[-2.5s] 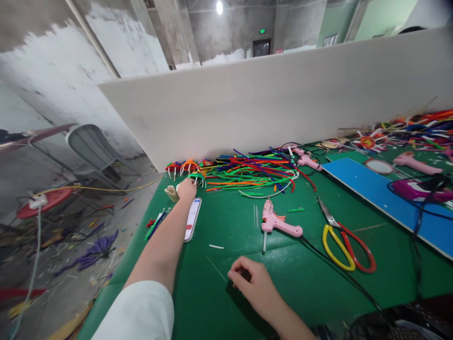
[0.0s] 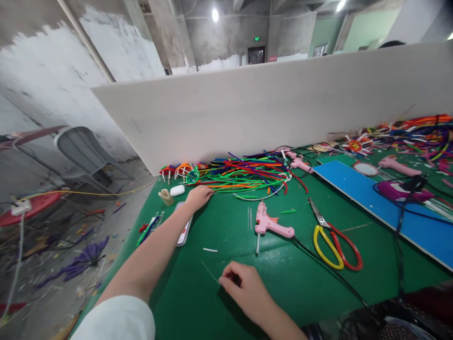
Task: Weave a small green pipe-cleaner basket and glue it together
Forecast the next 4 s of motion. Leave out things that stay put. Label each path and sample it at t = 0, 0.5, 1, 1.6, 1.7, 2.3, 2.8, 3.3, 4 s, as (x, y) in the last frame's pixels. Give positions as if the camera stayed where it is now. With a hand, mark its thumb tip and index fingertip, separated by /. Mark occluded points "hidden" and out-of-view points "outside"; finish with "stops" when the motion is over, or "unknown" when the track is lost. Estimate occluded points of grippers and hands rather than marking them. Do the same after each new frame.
pink hot glue gun: (268, 223) (268, 223) (268, 223) (268, 223) (267, 223) (278, 220) (291, 221) stops
bunch of thin white sticks: hidden hidden hidden (196, 186) (193, 186) (172, 184) (169, 206) (148, 203) (120, 202)
left hand: (212, 193)/(214, 194) (215, 191)/(216, 193) (211, 191)/(212, 191) (188, 197)/(189, 199) (179, 202)/(181, 204) (168, 239)/(173, 232) (173, 259)/(178, 245) (156, 266)/(163, 250) (136, 269)/(144, 252)
right hand: (223, 279)/(223, 285) (222, 279)/(222, 285) (222, 279)/(222, 285) (261, 246)/(257, 236) (275, 233)/(273, 220) (289, 228)/(285, 218) (248, 227)/(253, 212) (216, 236)/(219, 223) (208, 251)/(209, 236)

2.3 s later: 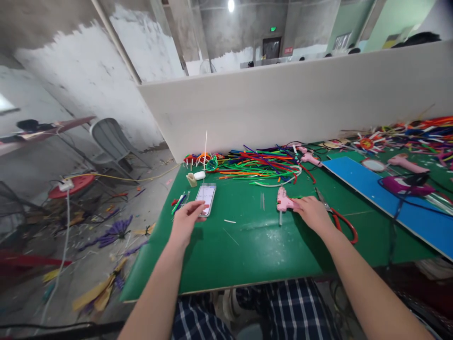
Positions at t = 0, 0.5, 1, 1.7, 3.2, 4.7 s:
pink hot glue gun: (287, 202) (295, 205) stops
bunch of thin white sticks: (205, 165) (203, 181) (192, 176) (175, 173) (137, 212) (192, 180)
short white stick piece: (230, 221) (230, 221) (230, 221) (230, 221) (212, 216) hidden
left hand: (203, 205)/(204, 201) (209, 218)/(209, 211) (199, 219)/(200, 212) (187, 219)/(188, 210) (142, 224)/(144, 215) (197, 215)/(200, 210)
right hand: (296, 209)/(292, 201) (261, 205)/(266, 195) (235, 210)/(236, 202) (229, 220)/(228, 211) (212, 225)/(214, 226) (238, 187)/(237, 185)

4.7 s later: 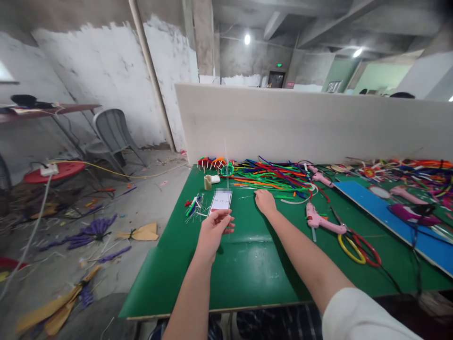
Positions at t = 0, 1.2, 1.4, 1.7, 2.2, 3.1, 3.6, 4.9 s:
bunch of thin white sticks: (227, 179) (251, 192) (248, 182) (247, 179) (251, 181) (258, 187) (258, 190) (258, 181)
left hand: (231, 217)/(231, 212) (243, 224)/(239, 222) (245, 215)/(241, 212) (245, 212)/(240, 211) (248, 216)/(244, 215) (247, 219)/(245, 217) (250, 221)/(248, 218) (251, 221)/(252, 221)
right hand: (257, 196)/(254, 193) (259, 204)/(249, 195) (257, 204)/(248, 197) (260, 204)/(251, 195) (273, 177)/(269, 173) (262, 184)/(262, 183) (262, 180)/(263, 177) (256, 193)/(255, 192)

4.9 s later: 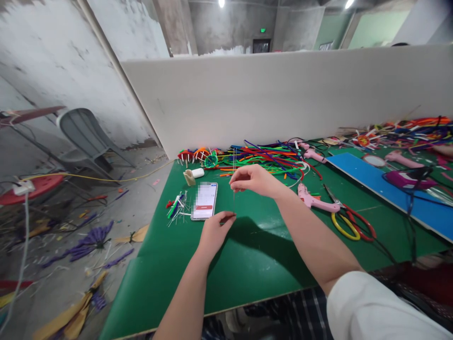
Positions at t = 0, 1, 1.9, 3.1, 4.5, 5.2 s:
pink hot glue gun: (311, 200) (311, 200) (311, 200) (311, 200) (365, 192) (346, 215)
bunch of thin white sticks: (234, 172) (202, 203) (209, 205) (219, 192) (244, 178) (301, 193)
left hand: (235, 217)/(237, 216) (206, 204)/(207, 200) (212, 205)/(213, 202) (225, 208)/(225, 207) (244, 212)/(244, 212) (307, 200)/(305, 197)
right hand: (233, 186)/(232, 186) (248, 180)/(243, 179) (243, 185)/(238, 181) (244, 187)/(239, 186) (356, 196)/(336, 194) (323, 217)/(311, 223)

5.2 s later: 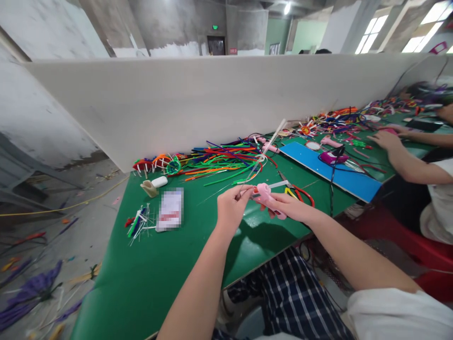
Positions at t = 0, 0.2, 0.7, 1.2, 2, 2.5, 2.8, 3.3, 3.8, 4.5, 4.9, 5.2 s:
pink hot glue gun: (268, 196) (273, 190) (320, 180) (310, 182) (316, 184) stops
bunch of thin white sticks: (248, 184) (231, 160) (248, 168) (233, 169) (210, 185) (208, 202) (213, 202) (215, 200) (215, 192) (216, 192) (219, 195) (223, 191)
left hand: (252, 189)/(252, 187) (243, 185)/(243, 185) (250, 175)/(249, 176) (234, 188)/(235, 189) (208, 211)/(212, 207) (211, 212)/(214, 210) (216, 213)/(218, 211) (215, 212)/(218, 209) (213, 210)/(214, 207) (213, 210)/(215, 208) (212, 211)/(214, 209) (209, 211)/(213, 211)
right hand: (266, 201)/(261, 207) (273, 194)/(267, 199) (326, 176)/(313, 180) (303, 186)/(305, 187) (249, 178)/(247, 179) (217, 190)/(214, 195) (213, 196)/(212, 198) (215, 195)/(215, 197) (215, 194)/(215, 197) (215, 195)/(215, 198) (217, 193)/(219, 196) (227, 183)/(229, 186)

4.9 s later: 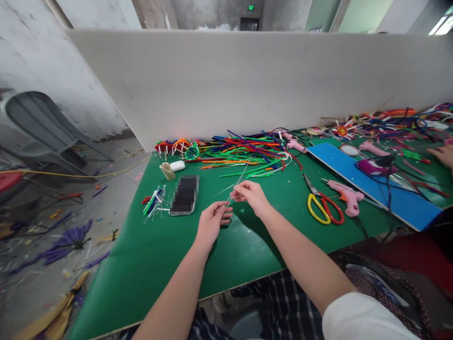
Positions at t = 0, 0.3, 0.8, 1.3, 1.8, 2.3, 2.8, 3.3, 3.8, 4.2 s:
bunch of thin white sticks: (236, 189) (241, 185) (261, 185) (261, 185) (259, 188) (259, 189) (258, 190) (256, 191) (254, 187) (265, 174)
thin white stick: (223, 191) (223, 191) (223, 191) (242, 183) (244, 183) (249, 180) (254, 178) (247, 174) (243, 158) (255, 163)
left hand: (227, 205)/(229, 203) (224, 205)/(227, 205) (219, 192)/(219, 192) (220, 195)/(218, 192) (220, 192)/(217, 189) (227, 191)/(225, 188) (229, 194)/(227, 189) (219, 192)/(216, 188) (204, 183)/(201, 186) (225, 180)/(223, 180)
right hand: (235, 187)/(236, 190) (246, 178)/(248, 181) (285, 168)/(284, 170) (281, 168)/(280, 170) (278, 168)/(277, 170) (275, 168)/(274, 171) (273, 169)/(273, 171) (272, 170)/(273, 171) (275, 170)/(275, 171) (280, 167)/(280, 167)

